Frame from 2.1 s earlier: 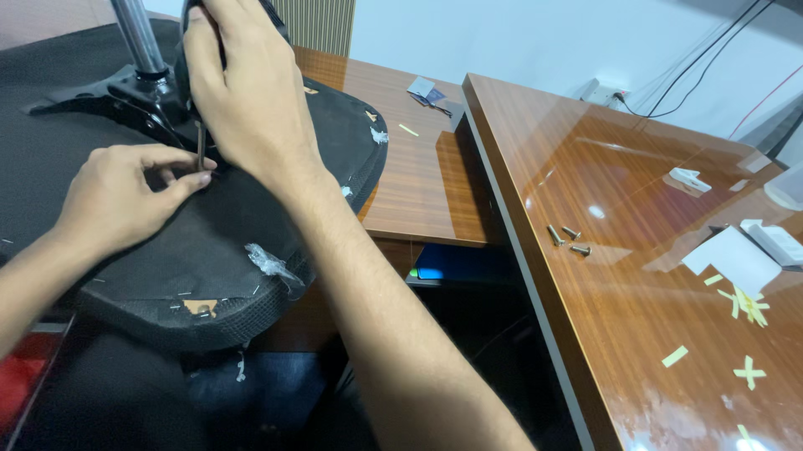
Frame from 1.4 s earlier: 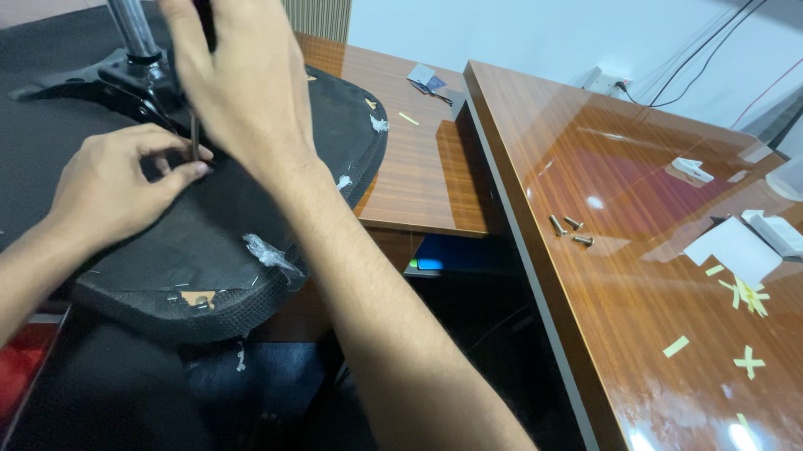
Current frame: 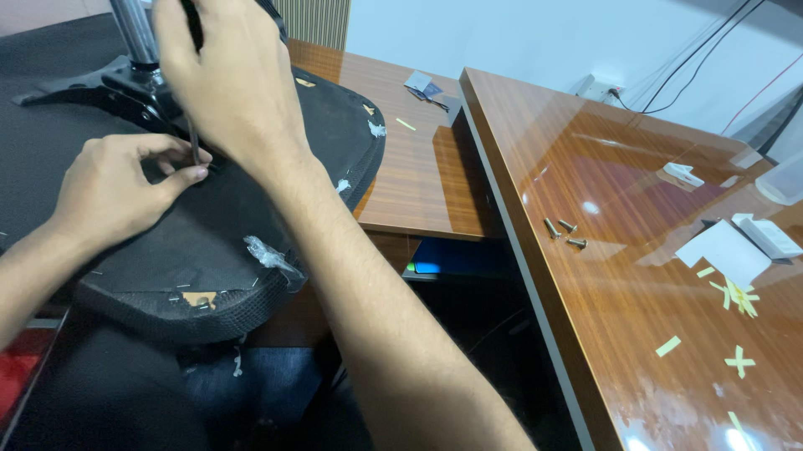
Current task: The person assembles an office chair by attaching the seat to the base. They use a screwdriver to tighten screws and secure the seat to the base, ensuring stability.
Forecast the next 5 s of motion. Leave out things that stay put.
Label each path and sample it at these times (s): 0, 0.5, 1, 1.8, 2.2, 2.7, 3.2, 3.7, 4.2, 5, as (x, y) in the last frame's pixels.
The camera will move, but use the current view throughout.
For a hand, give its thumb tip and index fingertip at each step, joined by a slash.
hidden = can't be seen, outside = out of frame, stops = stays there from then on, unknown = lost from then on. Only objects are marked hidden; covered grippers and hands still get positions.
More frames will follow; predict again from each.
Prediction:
black-handled screwdriver: (192, 69) (188, 64) (185, 61) (168, 54) (171, 48) (163, 43) (170, 44) (172, 39) (167, 37) (179, 43)
left hand: (202, 174)/(198, 164) (197, 177)/(196, 159) (200, 181)/(203, 169) (203, 181)/(197, 162) (208, 179)/(201, 162) (207, 174)/(193, 158) (207, 182)/(190, 162) (204, 184)/(189, 158) (205, 178)/(193, 155) (217, 175)/(204, 147)
right hand: (170, 3)/(176, 7) (157, 14)/outside (161, 18)/outside (112, 14)/outside (136, 1)/outside (130, 7)/outside (137, 14)/outside outside outside (136, 6)/outside

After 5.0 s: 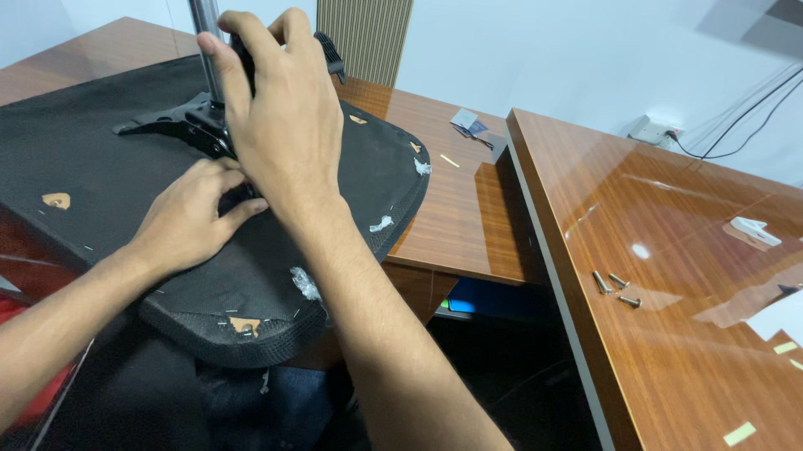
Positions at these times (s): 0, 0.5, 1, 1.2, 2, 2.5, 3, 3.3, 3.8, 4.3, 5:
left hand: (267, 205)/(258, 178) (263, 211)/(250, 191) (252, 208)/(244, 194) (257, 209)/(246, 193) (255, 208)/(239, 196) (253, 207)/(245, 192) (255, 206)/(240, 192) (252, 204)/(241, 194) (255, 203)/(247, 185) (254, 204)/(244, 177) (253, 209)/(249, 178)
right hand: (217, 57)/(233, 37) (218, 60)/(235, 34) (219, 48)/(227, 15) (208, 53)/(226, 5) (215, 45)/(220, 2) (210, 39)/(220, 6) (213, 50)/(226, 16) (226, 69)/(216, 39) (217, 40)/(225, 11) (234, 47)/(235, 12) (218, 57)/(235, 42)

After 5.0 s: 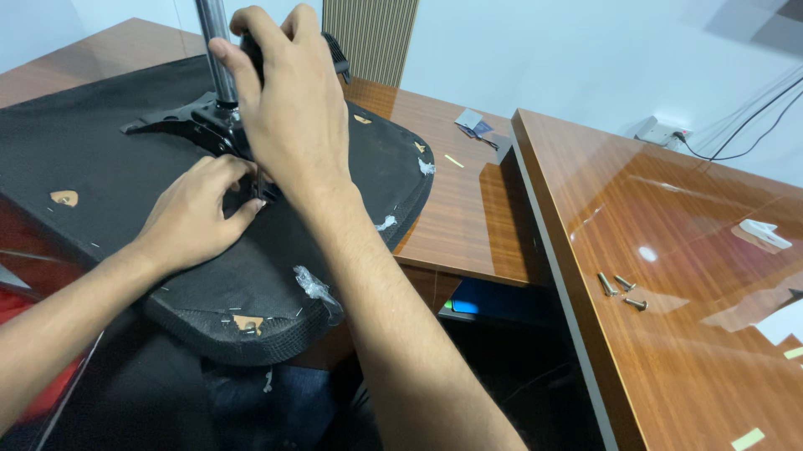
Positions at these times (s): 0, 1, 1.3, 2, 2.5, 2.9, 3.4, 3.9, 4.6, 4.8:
black-handled screwdriver: (257, 94) (257, 106) (260, 96) (284, 103) (282, 105) (294, 107) (280, 105) (264, 101) (272, 102) (272, 102)
left hand: (260, 206)/(256, 176) (264, 203)/(261, 192) (262, 202)/(264, 187) (260, 200)/(260, 190) (260, 199)/(260, 191) (258, 198)/(264, 193) (266, 203)/(258, 188) (254, 198)/(259, 193) (256, 195)/(268, 193) (257, 196)/(269, 192)
right hand: (226, 55)/(244, 39) (230, 37)/(244, 24) (228, 50)/(249, 16) (283, 59)/(292, 19) (286, 68)/(288, 28) (284, 81)/(295, 54) (274, 77)/(267, 41) (239, 83)/(257, 48) (238, 70)/(255, 45) (246, 68)/(263, 43)

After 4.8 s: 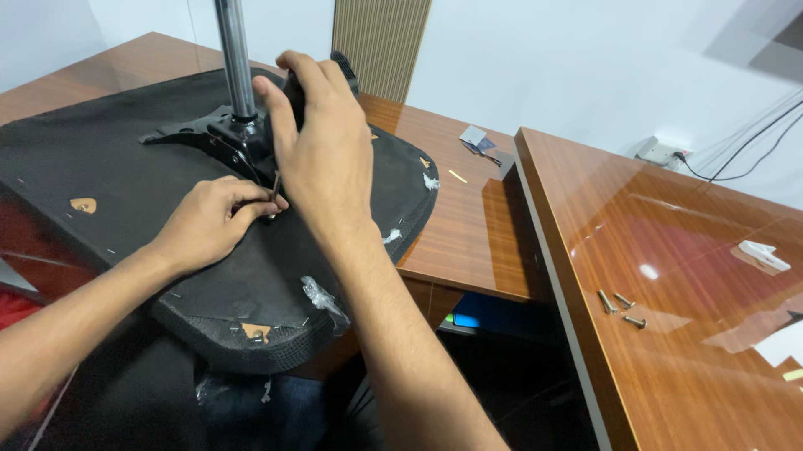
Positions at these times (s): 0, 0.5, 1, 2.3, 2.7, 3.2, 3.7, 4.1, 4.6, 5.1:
black office chair seat: (222, 172) (222, 172) (222, 172) (222, 172) (230, 185) (228, 184) (220, 179) (187, 178) (192, 189) (232, 193)
black-handled screwdriver: (291, 119) (286, 120) (320, 127) (485, 254) (487, 257) (478, 257) (462, 266) stops
silver screw: (271, 215) (270, 220) (183, 215) stops
left hand: (269, 206)/(280, 203) (274, 206)/(276, 198) (269, 208)/(277, 205) (310, 255)/(308, 222) (353, 297)/(346, 237) (322, 336)/(347, 243) (289, 345)/(326, 247) (177, 368)/(237, 276) (48, 281)/outside (72, 236)/(66, 215)
right hand: (267, 87)/(284, 64) (270, 90)/(265, 57) (283, 92)/(321, 81) (510, 261)/(502, 261) (479, 251)/(489, 255) (458, 257)/(479, 249) (433, 206)/(457, 207) (375, 185)/(410, 175) (373, 191)/(398, 188) (380, 240)/(424, 243)

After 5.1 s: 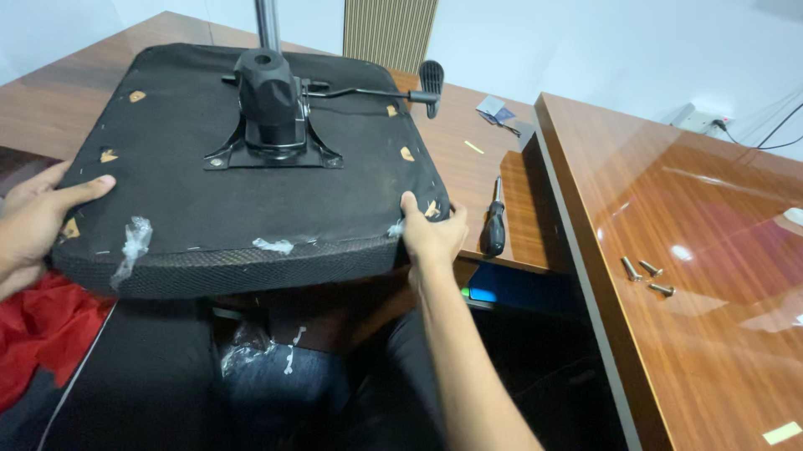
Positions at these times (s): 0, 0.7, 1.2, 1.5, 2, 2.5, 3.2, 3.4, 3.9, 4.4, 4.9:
silver screw: (630, 268) (630, 268) (630, 268) (630, 268) (630, 268) (630, 268) (610, 203) (607, 193) (544, 160) (349, 194) (323, 193)
left hand: (111, 188)/(105, 169) (127, 170)/(107, 167) (127, 172)/(111, 182) (125, 183)/(112, 196) (146, 188)/(102, 135) (317, 289)/(323, 214) (315, 319)/(320, 216) stops
right hand: (402, 199)/(447, 204) (405, 233)/(461, 242) (408, 226)/(461, 243) (398, 232)/(450, 243) (402, 225)/(455, 236) (399, 233)/(450, 247) (609, 181)/(627, 179) (614, 188)/(635, 186) (547, 160)/(552, 166) (370, 164)/(373, 156) (346, 167)/(346, 155)

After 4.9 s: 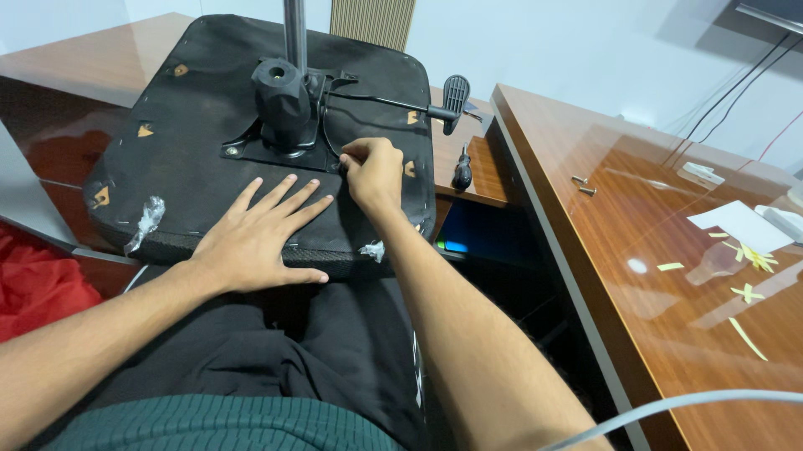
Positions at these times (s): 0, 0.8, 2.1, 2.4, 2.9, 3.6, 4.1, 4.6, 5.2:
black office chair seat: (272, 138) (276, 138) (273, 138) (270, 140) (271, 147) (260, 149) stops
left hand: (324, 283)/(329, 193) (328, 281)/(327, 195) (277, 280)/(335, 204) (270, 283)/(330, 213) (260, 266)/(327, 218) (305, 210)/(312, 179) (305, 202)/(323, 155) (309, 200)/(327, 155) (309, 200)/(321, 147)
right hand: (345, 157)/(345, 147) (333, 155)/(343, 151) (350, 166)/(335, 147) (343, 163)/(333, 152) (342, 168)/(334, 158) (333, 167)/(336, 157) (340, 162)/(336, 158) (342, 174)/(337, 156) (335, 167)/(335, 155)

